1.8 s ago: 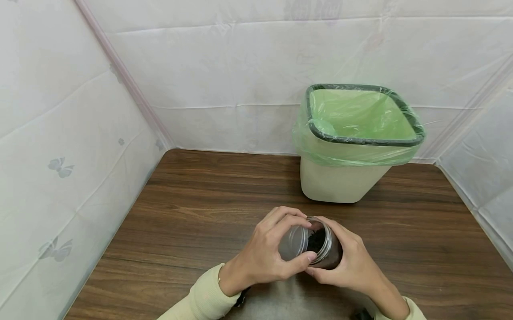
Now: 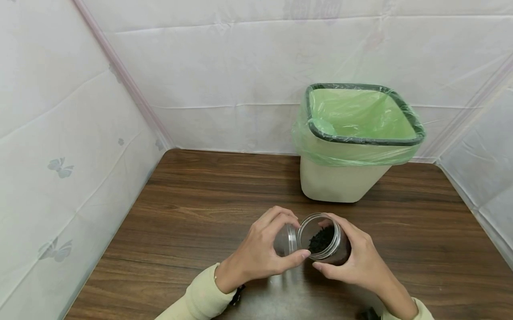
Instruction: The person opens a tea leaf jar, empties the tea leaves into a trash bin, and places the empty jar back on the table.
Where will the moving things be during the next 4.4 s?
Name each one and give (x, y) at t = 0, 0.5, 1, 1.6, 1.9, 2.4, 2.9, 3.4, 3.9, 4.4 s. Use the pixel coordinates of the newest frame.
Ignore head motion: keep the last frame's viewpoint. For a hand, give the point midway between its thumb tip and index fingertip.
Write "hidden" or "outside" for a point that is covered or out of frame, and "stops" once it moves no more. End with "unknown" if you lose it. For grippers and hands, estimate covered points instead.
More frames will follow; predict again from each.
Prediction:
clear jar of tea leaves: (325, 240) (327, 238) (330, 237) (334, 235) (336, 235) (338, 235) (339, 234) (340, 232) (343, 232) (347, 231)
clear round jar lid: (285, 242) (284, 243) (285, 244) (286, 245) (286, 246) (286, 247) (287, 250) (286, 252) (287, 254) (286, 257)
left hand: (297, 241) (297, 245) (298, 247) (295, 247) (294, 249) (293, 252) (290, 256) (288, 258) stops
right hand: (314, 240) (316, 239) (320, 237) (323, 235) (325, 235) (327, 234) (328, 232) (330, 232) (333, 232) (336, 231)

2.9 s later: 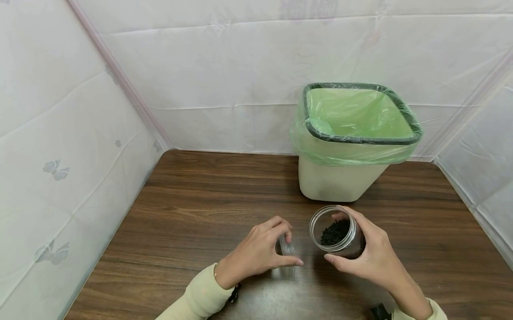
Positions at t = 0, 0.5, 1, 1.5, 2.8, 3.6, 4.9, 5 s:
clear jar of tea leaves: (337, 234) (339, 232) (341, 231) (345, 231) (353, 229) (358, 225) (369, 218) (370, 217)
left hand: (289, 256) (287, 259) (285, 261) (284, 262) (287, 245) (286, 235) (290, 217) (290, 215)
right hand: (327, 232) (328, 231) (331, 231) (335, 231) (344, 228) (349, 223) (360, 218) (361, 217)

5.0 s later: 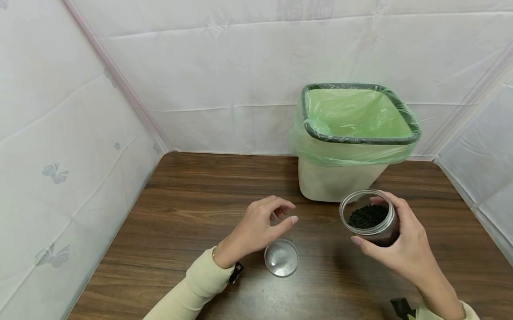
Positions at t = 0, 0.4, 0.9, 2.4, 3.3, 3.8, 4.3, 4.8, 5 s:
clear jar of tea leaves: (370, 218) (373, 216) (378, 213) (392, 204) (399, 198) (402, 194) (404, 190) (409, 185) (411, 182)
left hand: (289, 216) (289, 211) (287, 206) (288, 189) (290, 175) (289, 164) (288, 157) (288, 145) (289, 141)
right hand: (361, 218) (367, 215) (371, 212) (386, 203) (393, 197) (394, 191) (396, 188) (403, 179) (405, 178)

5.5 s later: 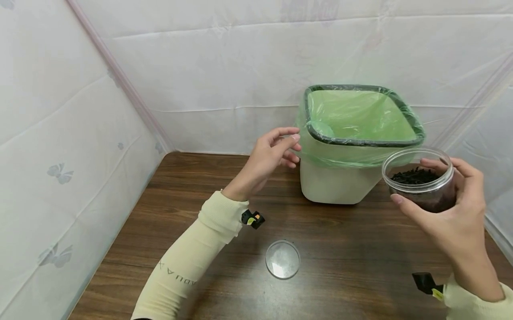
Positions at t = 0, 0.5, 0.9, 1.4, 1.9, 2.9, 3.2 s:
clear jar of tea leaves: (419, 180) (428, 174) (435, 167) (439, 160) (443, 152) (445, 135) (445, 131)
left hand: (294, 135) (294, 126) (293, 120) (295, 114) (297, 110) (301, 107) (302, 106)
right hand: (415, 179) (422, 173) (429, 163) (434, 154) (444, 148) (443, 130) (442, 126)

